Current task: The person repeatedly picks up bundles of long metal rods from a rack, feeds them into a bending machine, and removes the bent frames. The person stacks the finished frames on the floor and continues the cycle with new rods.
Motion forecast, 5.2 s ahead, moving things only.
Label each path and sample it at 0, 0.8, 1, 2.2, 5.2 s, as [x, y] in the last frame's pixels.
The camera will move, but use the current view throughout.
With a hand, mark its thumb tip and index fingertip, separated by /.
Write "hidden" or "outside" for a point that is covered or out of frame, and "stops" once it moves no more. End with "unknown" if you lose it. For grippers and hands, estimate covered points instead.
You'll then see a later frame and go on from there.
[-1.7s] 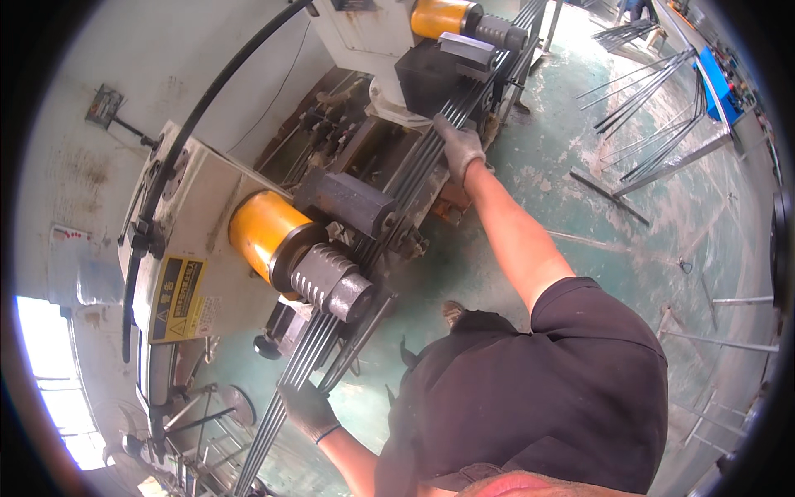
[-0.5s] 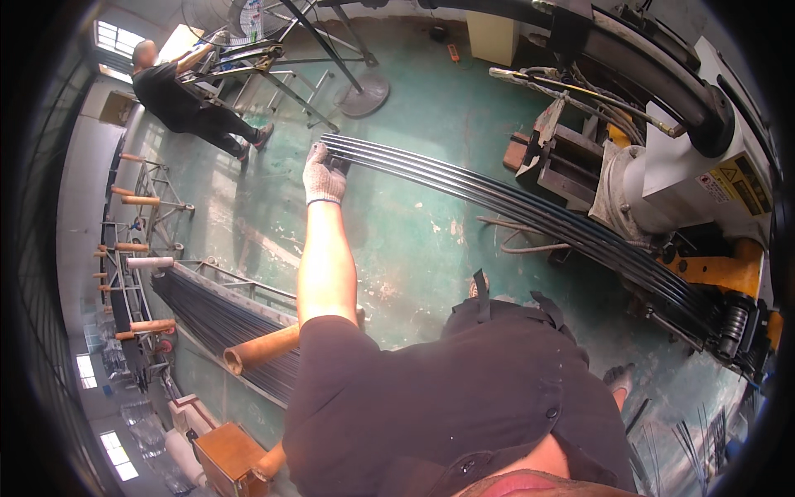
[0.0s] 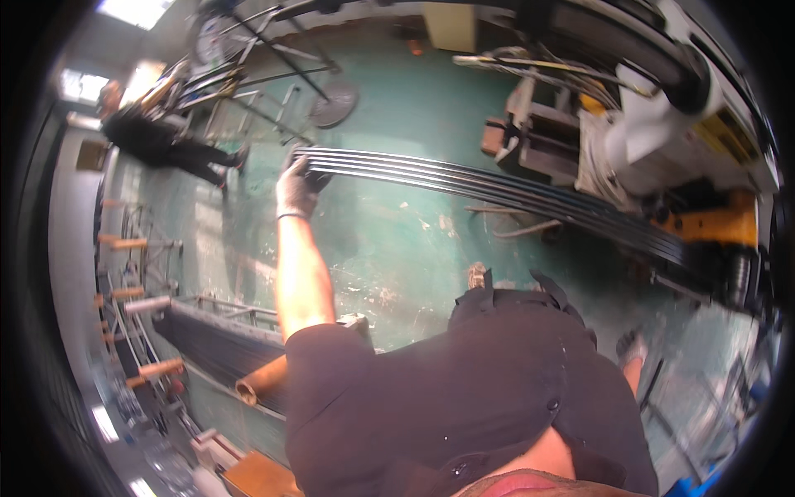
bundle of long dark metal rods: [596, 220] [728, 278] [728, 278] [728, 278] [714, 246]
left hand: [301, 157]/[300, 146] [412, 218]/[419, 217] [524, 267]/[520, 254] [610, 348]/[614, 348] unknown
right hand: [633, 325]/[625, 327] [639, 311]/[632, 318] [660, 302]/[656, 309] [685, 326]/[681, 329] unknown

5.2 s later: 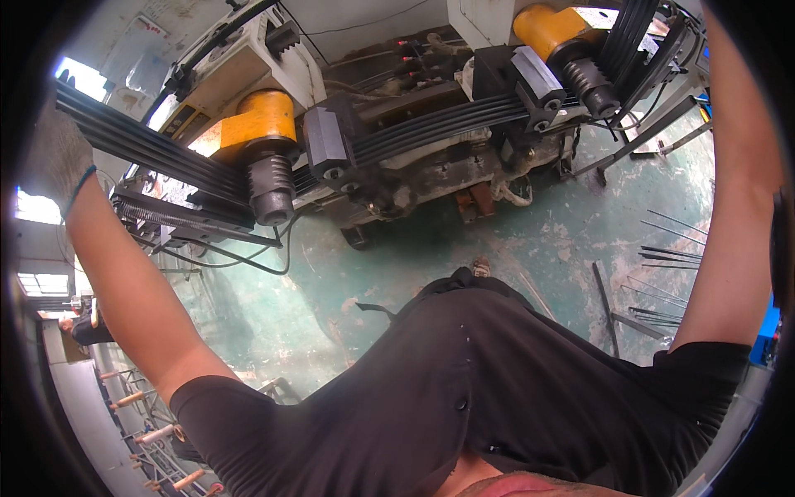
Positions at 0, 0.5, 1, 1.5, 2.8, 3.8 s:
bundle of long dark metal rods: [435, 127] [433, 129] [434, 132] [427, 139] [454, 154] [626, 393]
right hand: [664, 19]/[676, 7] [622, 3]/outside outside outside [493, 126]/[484, 129] [708, 394]/[702, 392]

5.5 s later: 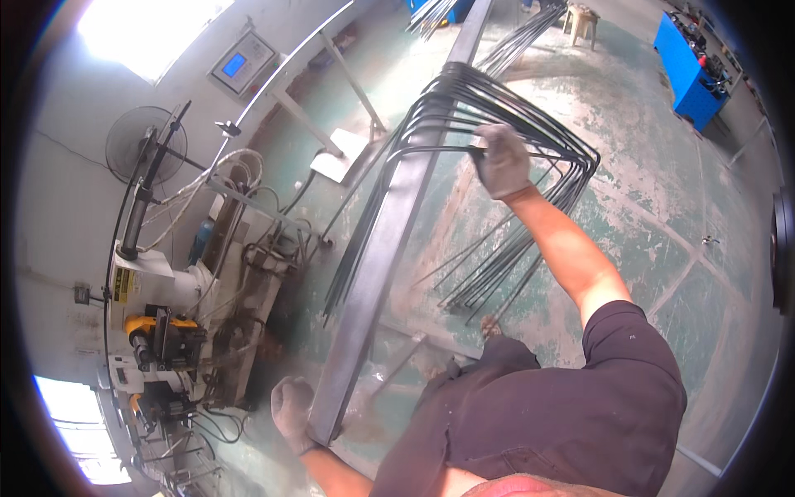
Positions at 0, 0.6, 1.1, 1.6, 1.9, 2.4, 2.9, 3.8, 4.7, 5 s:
bundle of long dark metal rods: [503, 124] [499, 44] hidden hidden hidden hidden hidden hidden hidden hidden
left hand: [289, 383]/[290, 375] [305, 404]/[307, 396] [334, 490]/[333, 487] outside outside outside outside stops
right hand: [481, 138]/[485, 131] [494, 120]/[514, 103] [470, 369]/[469, 359] [364, 369]/[369, 367] [293, 450]/[294, 442] [284, 496]/[284, 491] outside outside outside outside

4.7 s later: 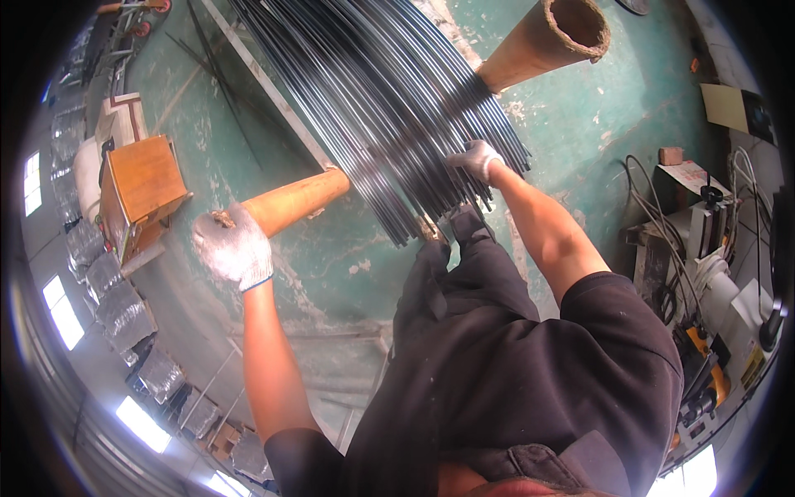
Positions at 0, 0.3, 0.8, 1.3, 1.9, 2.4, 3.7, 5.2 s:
bundle of long dark metal rods: [404, 87] [401, 85] [393, 108] [442, 207] [551, 369] [646, 405] [679, 403] [673, 399]
left hand: [232, 206]/[218, 216] [233, 203]/[217, 213] [260, 185]/[246, 187] [435, 174]/[443, 176] [559, 305]/[557, 307] [683, 397]/[686, 389] [736, 281]/[737, 279] [730, 298]/[731, 291]
right hand: [452, 158]/[464, 151] [446, 157]/[462, 159] [468, 202]/[487, 208] [530, 414]/[536, 417] [559, 408]/[563, 407] [625, 416]/[629, 410] [669, 418]/[669, 413] [670, 414]/[668, 405]

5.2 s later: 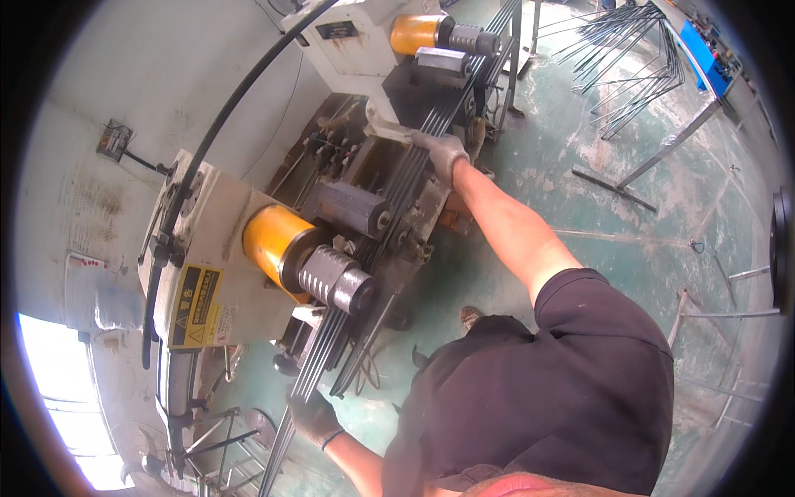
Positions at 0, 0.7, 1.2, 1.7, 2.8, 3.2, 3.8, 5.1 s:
bundle of long dark metal rods: [406, 186] [405, 179] [363, 284] [333, 348] [401, 262] [401, 262] [401, 262] [414, 154]
left hand: [293, 395]/[288, 387] [291, 396]/[292, 386] [285, 423]/[282, 413] [268, 482]/[265, 477] outside [318, 456]/[325, 446] [390, 368]/[392, 360] [271, 460]/[271, 464]
right hand: [415, 133]/[419, 144] [419, 134]/[423, 141] [457, 96]/[447, 108] [494, 279]/[491, 285] [442, 324]/[455, 316] [480, 310]/[492, 308] [496, 210]/[504, 217] [484, 28]/[489, 19]

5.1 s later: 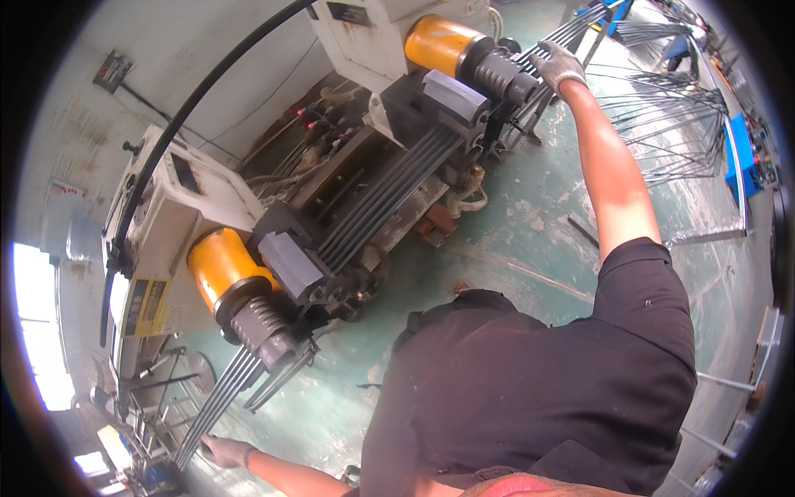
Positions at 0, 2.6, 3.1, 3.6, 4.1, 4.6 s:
bundle of long dark metal rods: [391, 193] hidden hidden [386, 200] [378, 206] [378, 205]

